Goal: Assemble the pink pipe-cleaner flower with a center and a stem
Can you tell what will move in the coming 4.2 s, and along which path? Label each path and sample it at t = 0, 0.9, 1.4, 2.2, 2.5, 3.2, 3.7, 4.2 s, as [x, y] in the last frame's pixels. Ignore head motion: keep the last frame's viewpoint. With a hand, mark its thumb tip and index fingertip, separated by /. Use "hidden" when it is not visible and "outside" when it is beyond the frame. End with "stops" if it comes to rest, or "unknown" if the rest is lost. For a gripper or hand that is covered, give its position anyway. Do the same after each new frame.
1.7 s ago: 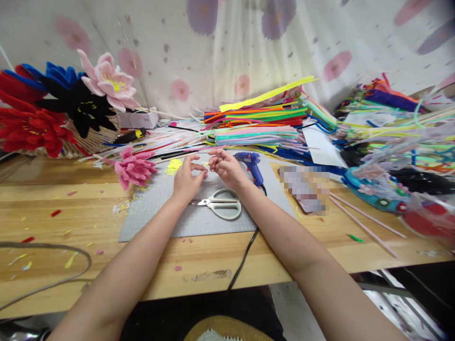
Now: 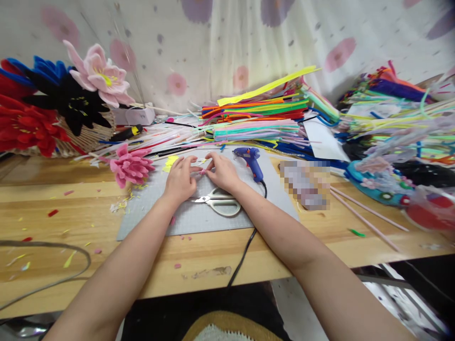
right hand: [206, 171]/[204, 160] [217, 171]/[208, 160] stops

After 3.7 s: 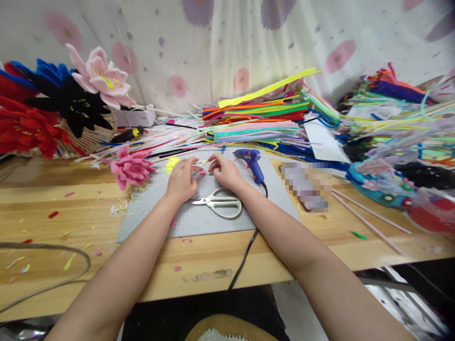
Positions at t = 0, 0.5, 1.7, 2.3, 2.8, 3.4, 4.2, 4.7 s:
left hand: [190, 180]/[201, 161] [192, 181]/[204, 165] [192, 181]/[204, 163] [191, 182]/[203, 163] [191, 182]/[203, 163] [189, 178]/[193, 157] [190, 156]/[187, 150] [189, 156]/[186, 147]
right hand: [218, 171]/[208, 163] [217, 172]/[206, 163] [215, 173]/[204, 165] [227, 160]/[222, 153] [217, 150]/[214, 154] [214, 160]/[210, 161] [214, 157]/[208, 154] [212, 158]/[206, 150]

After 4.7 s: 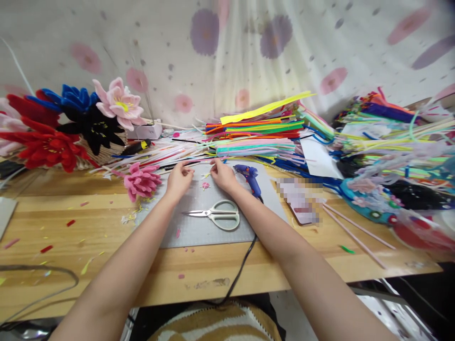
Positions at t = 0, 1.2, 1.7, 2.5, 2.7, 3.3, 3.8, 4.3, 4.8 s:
left hand: [194, 170]/[190, 162] [201, 169]/[192, 164] [199, 172]/[191, 163] [198, 171]/[194, 168] [199, 171]/[191, 167] [197, 170]/[191, 164] [202, 178]/[196, 167] [203, 181]/[198, 171] [202, 181]/[197, 171]
right hand: [214, 172]/[209, 164] [209, 169]/[214, 163] [213, 170]/[209, 161] [203, 169]/[206, 162] [203, 168]/[207, 162] [202, 173]/[206, 164] [215, 180]/[215, 172] [214, 183]/[211, 174] [217, 187]/[206, 178]

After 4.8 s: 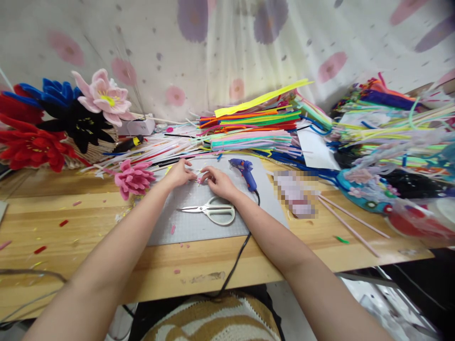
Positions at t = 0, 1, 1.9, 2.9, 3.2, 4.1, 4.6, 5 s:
left hand: [197, 177]/[192, 167] [198, 177]/[193, 165] [185, 186]/[191, 165] [186, 188]/[194, 166] [188, 190]/[198, 169] stops
right hand: [212, 183]/[200, 174] [211, 182]/[200, 173] [212, 182]/[202, 171] [210, 180]/[207, 168] [208, 179]/[208, 168] [203, 179]/[205, 167] [204, 181]/[206, 170] [204, 181]/[205, 171]

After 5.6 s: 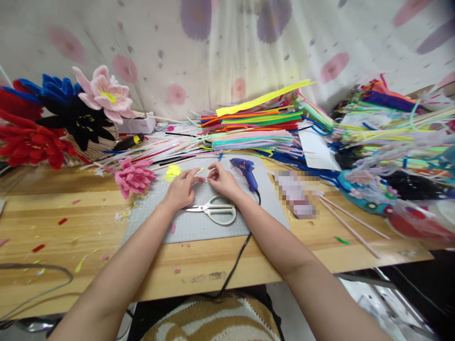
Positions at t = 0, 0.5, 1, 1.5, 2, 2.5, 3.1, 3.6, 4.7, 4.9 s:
left hand: [190, 190]/[201, 169] [189, 189]/[198, 166] [184, 185]/[189, 161] [177, 178]/[178, 158] [200, 171]/[194, 160] [205, 170]/[195, 160] [186, 185]/[192, 166] [190, 190]/[202, 171] stops
right hand: [210, 180]/[208, 171] [216, 175]/[212, 167] [213, 172]/[211, 164] [211, 172]/[207, 164] [210, 166]/[212, 156] [205, 163]/[210, 155] [204, 172]/[209, 164] [203, 174]/[207, 166] [208, 172]/[210, 166] [208, 172]/[210, 165]

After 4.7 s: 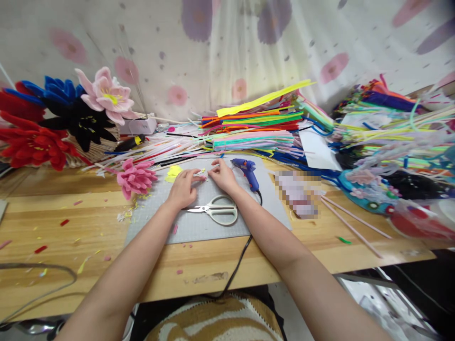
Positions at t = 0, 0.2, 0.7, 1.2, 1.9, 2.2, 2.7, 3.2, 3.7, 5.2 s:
left hand: [192, 190]/[201, 172] [192, 190]/[201, 172] [191, 190]/[200, 171] [191, 190]/[199, 171] [190, 189]/[197, 169] [189, 188]/[195, 167] [191, 189]/[197, 168] [191, 189]/[195, 164] [191, 189]/[192, 163] [194, 188]/[199, 163]
right hand: [209, 173]/[211, 166] [209, 172]/[211, 165] [208, 176]/[205, 166] [216, 172]/[211, 159] [240, 194]/[237, 191] [240, 193]/[238, 190] [220, 184]/[208, 171] [211, 180]/[204, 162] [209, 180]/[209, 160] [213, 181]/[210, 161]

